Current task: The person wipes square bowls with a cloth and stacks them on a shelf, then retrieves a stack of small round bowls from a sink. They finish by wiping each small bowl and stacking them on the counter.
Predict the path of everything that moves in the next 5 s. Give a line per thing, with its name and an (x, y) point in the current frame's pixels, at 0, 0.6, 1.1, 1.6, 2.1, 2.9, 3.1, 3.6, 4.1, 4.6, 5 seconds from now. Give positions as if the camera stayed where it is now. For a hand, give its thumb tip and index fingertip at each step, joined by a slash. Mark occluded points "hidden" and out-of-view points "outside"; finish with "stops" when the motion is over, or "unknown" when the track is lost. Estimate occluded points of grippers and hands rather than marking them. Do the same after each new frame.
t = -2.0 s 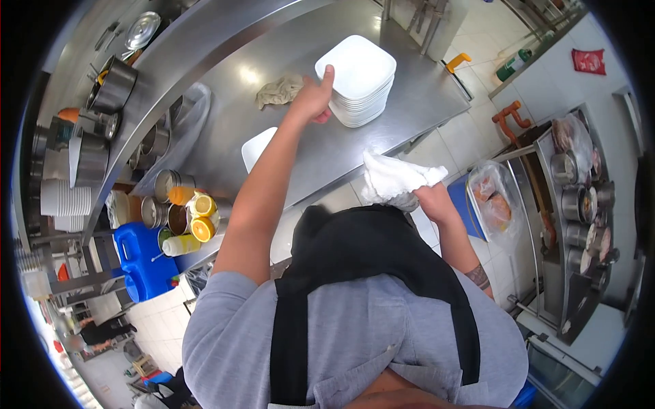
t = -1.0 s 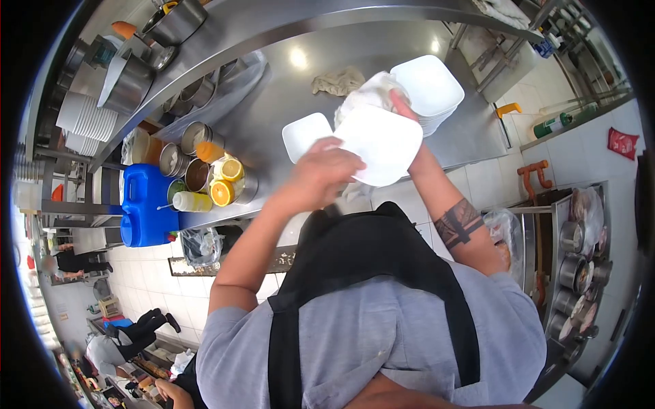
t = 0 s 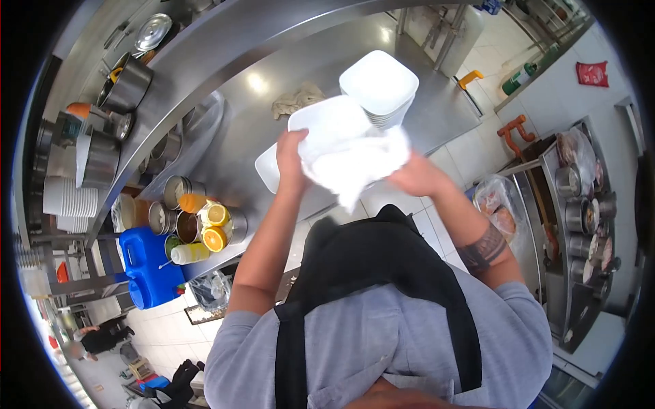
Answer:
white towel: (358, 166) (456, 190) (390, 185) (333, 161) (287, 146) (458, 128) (577, 172) (463, 300) (483, 61) stops
white square bowl: (327, 128) (378, 80) (377, 81) (377, 81) (377, 81) (377, 81) (377, 81) (377, 81) hidden hidden hidden
white square bowl: (269, 167) (269, 167) (277, 162) (304, 158) (277, 169) (294, 162) (290, 160) (275, 154) (350, 54) (376, 68) (369, 83)
left hand: (304, 130)/(314, 116) (351, 78)/(337, 84) (291, 184)/(289, 185) (298, 179)/(298, 176) (265, 156)/(260, 130) (265, 163)/(287, 139) (263, 159)/(288, 133) (264, 154)/(288, 133) (335, 59)/(335, 56) (337, 67)/(328, 76) (329, 113)/(344, 120)
right hand: (379, 174)/(363, 153) (474, 196)/(470, 178) (403, 183)/(395, 172) (338, 111)/(312, 120) (293, 170)/(292, 162) (502, 119)/(459, 86) unknown

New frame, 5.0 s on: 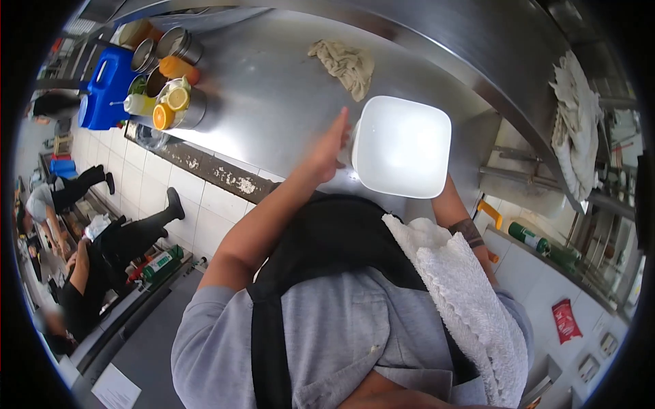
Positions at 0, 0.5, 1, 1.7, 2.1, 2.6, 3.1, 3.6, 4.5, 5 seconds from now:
white square bowl: (388, 143) (376, 139) (323, 145) (169, 227) (122, 222) (98, 195) (73, 178) (60, 154) (51, 119) (45, 108)
stack of white square bowls: (387, 144) (377, 140) (331, 142) (184, 215) (137, 210) (112, 188) (83, 174) (68, 151) (57, 118) (50, 106)
left hand: (341, 110)/(354, 123) (325, 115)/(353, 116) (266, 141)/(295, 129) (139, 235)/(154, 220) (108, 233)/(116, 218) (93, 210)/(96, 201) (69, 187)/(72, 180) (57, 164)/(59, 158) (48, 126)/(50, 121) (43, 111)/(46, 107)

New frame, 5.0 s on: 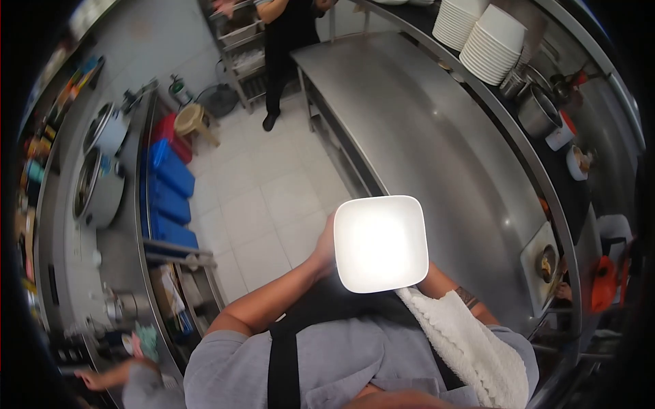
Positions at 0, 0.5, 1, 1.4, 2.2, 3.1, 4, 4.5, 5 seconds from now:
white square bowl: (381, 243) (369, 127) (367, 95) (361, 72) (359, 55) (356, 29) outside stops
stack of white square bowls: (381, 244) (369, 147) (368, 117) (365, 95) (364, 81) (363, 62) (437, 17) (438, 19) (441, 20)
left hand: (343, 212)/(364, 215) (351, 103)/(365, 115) (359, 71)/(367, 82) (359, 63)/(366, 71) (352, 40)/(363, 53) (349, 17)/(364, 27) outside outside outside

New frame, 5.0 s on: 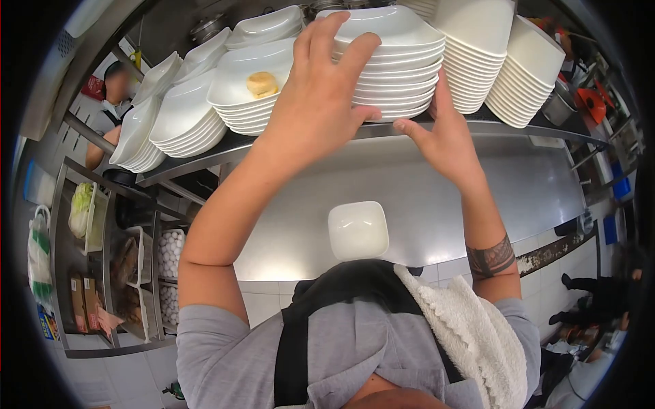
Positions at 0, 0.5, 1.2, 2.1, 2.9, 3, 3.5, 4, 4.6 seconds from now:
stack of white square bowls: (394, 63) (379, 50) (364, 37) (359, 32) (347, 34) (349, 28) stops
stack of white square bowls: (358, 230) (358, 230) (358, 230) (358, 230) (358, 230) (358, 230) (358, 229) (397, 231) (385, 77)
left hand: (372, 104)/(376, 42) (355, 82)/(354, 33) (345, 64)/(353, 17) (340, 56)/(347, 13) (343, 26)/outside (338, 77)/(331, 42) (347, 237)/(338, 219) (366, 256)/(356, 204) (351, 62)/(353, 75)
right hand: (399, 121)/(436, 64) (382, 93)/(412, 54) (369, 71)/(395, 38) (354, 60)/(381, 31) (368, 72)/(389, 40) (393, 107)/(404, 73) (381, 228)/(377, 214) (426, 241)/(418, 220) (438, 42)/(402, 48)

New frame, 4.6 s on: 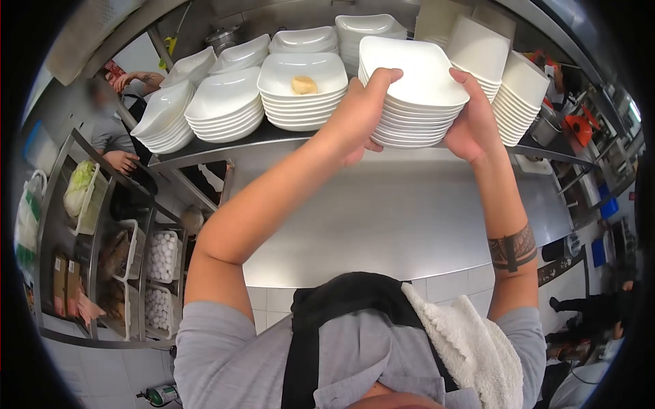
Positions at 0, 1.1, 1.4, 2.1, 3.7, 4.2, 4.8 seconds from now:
stack of white square bowls: (411, 92) (390, 81) (390, 81) (390, 81) hidden hidden hidden
left hand: (400, 73)/(387, 88) (378, 229)/(377, 199) (367, 278)/(368, 260) (493, 331)/(494, 321) (600, 254)/(597, 251) (609, 253)/(608, 253) (618, 243)/(616, 243)
right hand: (455, 68)/(426, 71) (445, 152)/(438, 132) (408, 293)/(415, 283) (506, 344)/(504, 344) (588, 308)/(584, 312) (584, 296)/(582, 298) (612, 266)/(610, 267)

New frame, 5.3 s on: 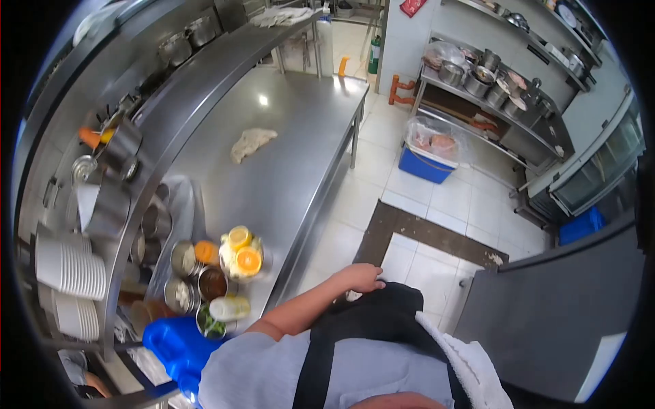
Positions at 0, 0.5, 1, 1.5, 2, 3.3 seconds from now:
crumpled beige rag: (252, 143) (252, 143) (262, 149) (336, 99) (345, 74) hidden
left hand: (383, 285)/(380, 272) (308, 145)/(287, 140) (263, 143)/(241, 148) (343, 93)/(325, 92) (358, 72)/(349, 68) (336, 67)/(334, 70)
right hand: (415, 325)/(415, 327) (464, 183)/(463, 185) (439, 144)/(440, 150) (438, 115)/(440, 121) (407, 83)/(407, 88) (363, 40)/(364, 42)

